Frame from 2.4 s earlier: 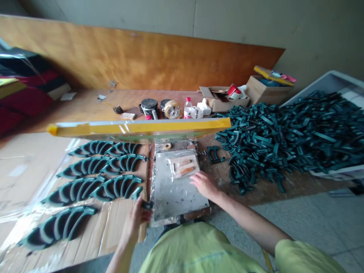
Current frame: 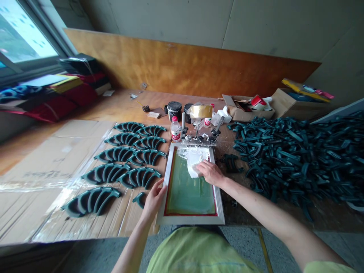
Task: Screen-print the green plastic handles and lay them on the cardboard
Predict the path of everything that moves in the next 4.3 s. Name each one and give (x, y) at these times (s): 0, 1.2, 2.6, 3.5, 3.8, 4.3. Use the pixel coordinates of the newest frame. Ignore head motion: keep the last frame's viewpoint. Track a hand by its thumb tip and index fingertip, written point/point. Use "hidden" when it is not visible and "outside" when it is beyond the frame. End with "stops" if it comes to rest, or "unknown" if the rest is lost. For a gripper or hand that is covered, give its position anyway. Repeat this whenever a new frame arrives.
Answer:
screen-printing frame with green mesh: (192, 184) (174, 128) (191, 179) (191, 185) (191, 185) (194, 164)
small squeegee: (197, 167) hidden (199, 140) (200, 165) (205, 172) (205, 140)
green plastic handle: hidden (175, 193) hidden (133, 209) (133, 209) hidden
left hand: (167, 185)/(165, 181) (181, 193)/(183, 196) (157, 167)/(163, 166) (168, 186)/(165, 180) (167, 185)/(164, 179) (149, 152)/(162, 153)
right hand: (204, 169)/(199, 171) (191, 200)/(186, 196) (218, 158)/(216, 157) (205, 167)/(201, 169) (204, 171)/(199, 171) (216, 144)/(216, 141)

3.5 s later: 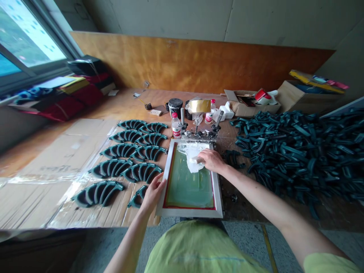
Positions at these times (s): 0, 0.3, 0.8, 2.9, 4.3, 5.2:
screen-printing frame with green mesh: (191, 180) (191, 180) (193, 158) hidden (191, 179) (202, 125)
small squeegee: (197, 159) (201, 166) (201, 134) (201, 134) (200, 138) hidden
left hand: (167, 180)/(165, 174) (166, 179)/(164, 174) (144, 145)/(159, 147) unknown
right hand: (204, 162)/(200, 164) (202, 166)/(198, 166) (216, 140)/(215, 137) (217, 151)/(214, 146) (202, 140)/(199, 128) (197, 181)/(193, 180)

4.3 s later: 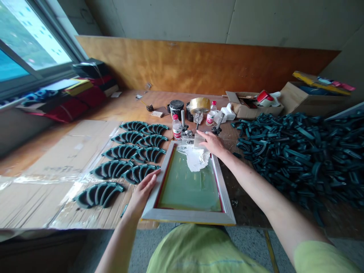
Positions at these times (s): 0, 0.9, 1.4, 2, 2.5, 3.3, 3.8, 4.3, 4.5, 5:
screen-printing frame with green mesh: (190, 183) (201, 129) (201, 129) (201, 129) (201, 129) (201, 129) (201, 129) (192, 172) (189, 182) (190, 181)
small squeegee: (200, 140) hidden hidden hidden hidden hidden hidden (200, 138) (200, 142) (200, 166)
green plastic handle: hidden (180, 184) (126, 226) (126, 220) (125, 217) (130, 199) hidden hidden hidden (128, 199)
green plastic handle: hidden hidden (234, 168) (235, 172) (240, 171) (221, 166) (198, 166) hidden hidden hidden
left hand: (158, 175)/(160, 171) (182, 184)/(187, 184) (127, 221)/(137, 220) (134, 214)/(134, 219) (151, 196)/(142, 200) (152, 205)/(149, 200) (149, 143)/(152, 141) unknown
right hand: (202, 142)/(199, 130) (196, 184)/(193, 183) (239, 173)/(235, 169) (238, 174)/(235, 171) (236, 174)/(237, 170) (223, 168)/(222, 165) (202, 169)/(198, 166) (216, 159)/(213, 156) (206, 149)/(205, 138) (205, 165)/(201, 169)

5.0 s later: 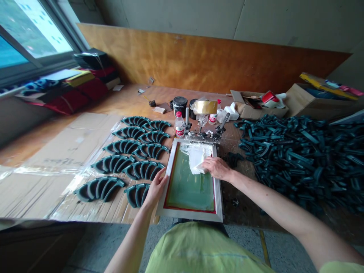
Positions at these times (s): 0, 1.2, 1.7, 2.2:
screen-printing frame with green mesh: (192, 180) (201, 127) stops
green plastic handle: hidden (202, 165) (164, 192) (120, 201)
left hand: (168, 175)/(166, 168) (153, 123)/(163, 129) (163, 188)/(169, 194) (123, 198)/(125, 207)
right hand: (207, 165)/(203, 168) (210, 165)/(211, 159) (199, 185)/(195, 182) (233, 160)/(233, 161)

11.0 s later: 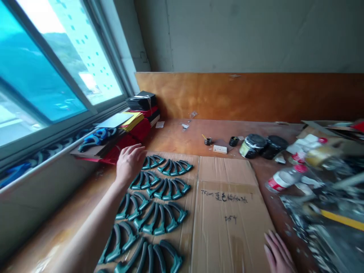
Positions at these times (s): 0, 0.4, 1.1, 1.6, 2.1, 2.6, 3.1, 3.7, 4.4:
screen-printing frame with green mesh: (344, 224) (344, 224) (344, 224) outside outside outside outside outside hidden
left hand: (146, 154)/(145, 150) outside outside outside outside outside outside outside unknown
right hand: (264, 248)/(261, 235) outside outside outside outside outside outside outside outside

